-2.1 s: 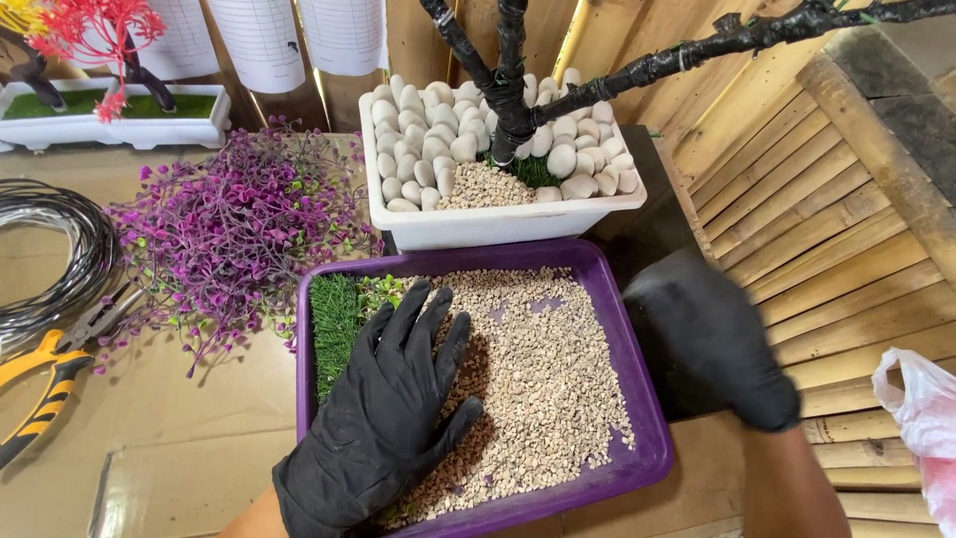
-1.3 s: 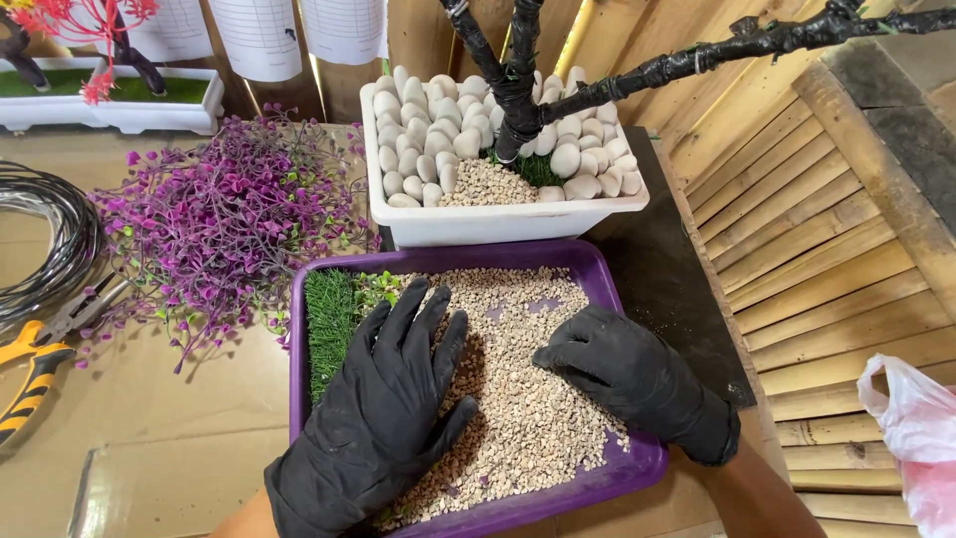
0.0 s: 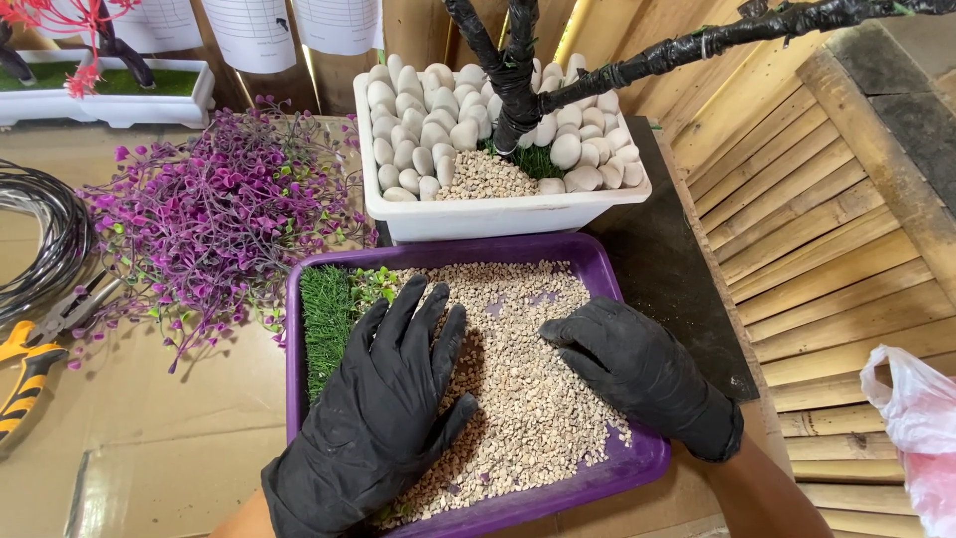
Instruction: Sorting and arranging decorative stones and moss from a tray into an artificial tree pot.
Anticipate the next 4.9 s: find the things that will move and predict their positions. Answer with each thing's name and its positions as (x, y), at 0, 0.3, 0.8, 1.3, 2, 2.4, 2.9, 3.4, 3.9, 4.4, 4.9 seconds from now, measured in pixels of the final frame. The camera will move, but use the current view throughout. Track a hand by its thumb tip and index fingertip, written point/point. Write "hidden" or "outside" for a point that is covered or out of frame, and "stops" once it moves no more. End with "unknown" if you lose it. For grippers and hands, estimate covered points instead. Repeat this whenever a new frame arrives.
left hand: (473, 398)/(460, 309) (473, 398)/(459, 310) (473, 398)/(460, 310) (474, 398)/(460, 310) (473, 400)/(459, 311) (474, 398)/(458, 312) (472, 399)/(459, 313) (478, 401)/(462, 315) (480, 409)/(477, 327) (481, 404)/(473, 325) (481, 413)/(468, 327)
right hand: (563, 351)/(548, 329) (565, 345)/(553, 328) (571, 359)/(558, 322) (573, 347)/(562, 327) (556, 342)/(555, 314) (556, 336)/(548, 314) (562, 337)/(551, 323) (762, 246)/(794, 192) (575, 324)/(562, 316) (533, 319)/(528, 314) (537, 327)/(528, 316)

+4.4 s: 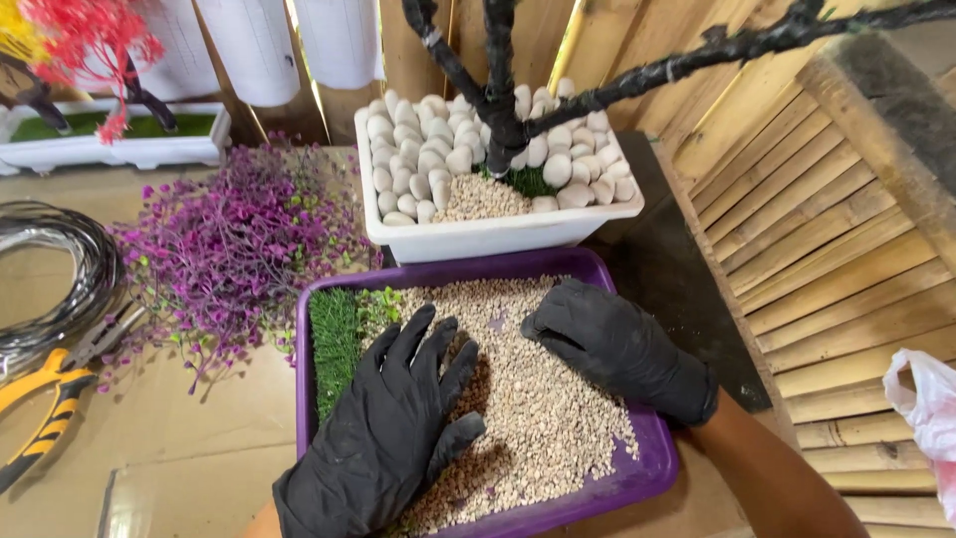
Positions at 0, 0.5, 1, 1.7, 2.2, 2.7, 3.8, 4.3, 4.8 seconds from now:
right hand: (532, 335)/(527, 330) (537, 342)/(528, 332) (538, 339)/(537, 338) (540, 339)/(532, 332) (536, 341)/(535, 334) (546, 335)/(544, 318) (556, 336)/(547, 327) (552, 328)/(554, 322) (559, 329)/(561, 318)

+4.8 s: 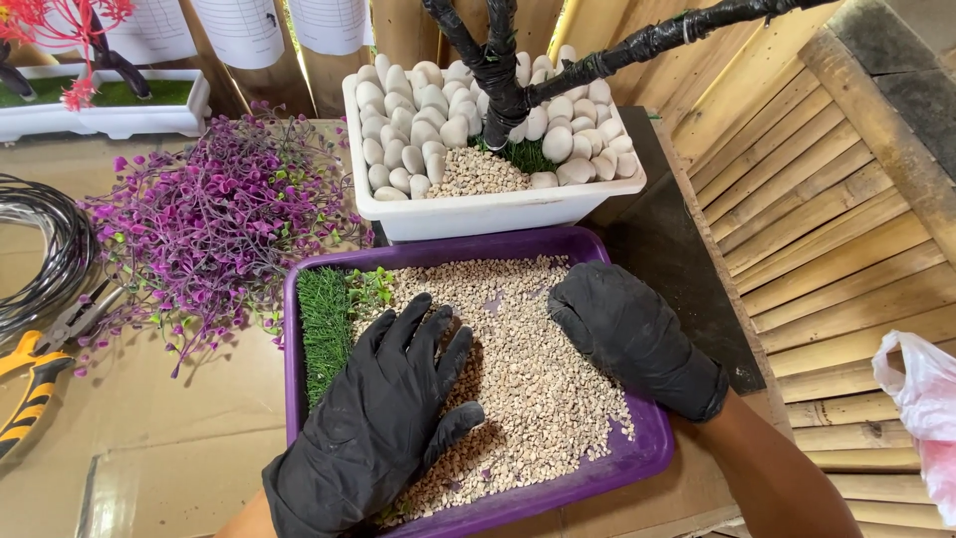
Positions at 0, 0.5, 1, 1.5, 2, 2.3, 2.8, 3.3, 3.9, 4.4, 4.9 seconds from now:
left hand: (483, 413)/(466, 329) (478, 403)/(455, 329) (460, 382)/(428, 308) (467, 389)/(434, 319) (469, 389)/(439, 319) (468, 390)/(440, 323) (469, 391)/(442, 321) (471, 395)/(442, 320) (474, 396)/(446, 324) stops
right hand: (557, 308)/(558, 298) (679, 219)/(714, 185) (537, 316)/(514, 293) (542, 300)/(522, 278) (531, 300)/(515, 283) (521, 302)/(504, 290) (514, 293)/(517, 290) (531, 285)/(535, 282) (511, 296)/(509, 289) (524, 288)/(527, 283) (693, 228)/(692, 225)

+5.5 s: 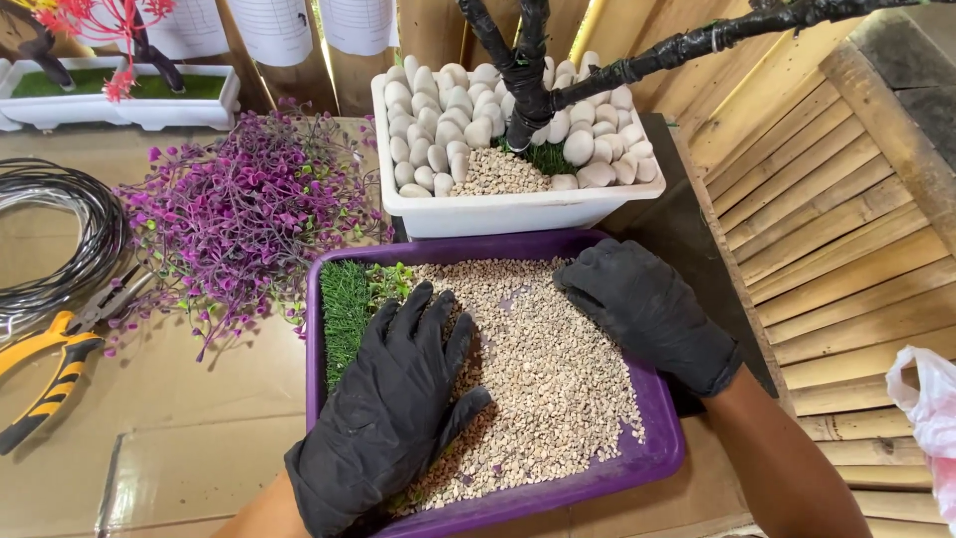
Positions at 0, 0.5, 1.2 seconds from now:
right hand: (563, 291)/(560, 287) (555, 283)/(573, 291) (741, 200)/(749, 176)

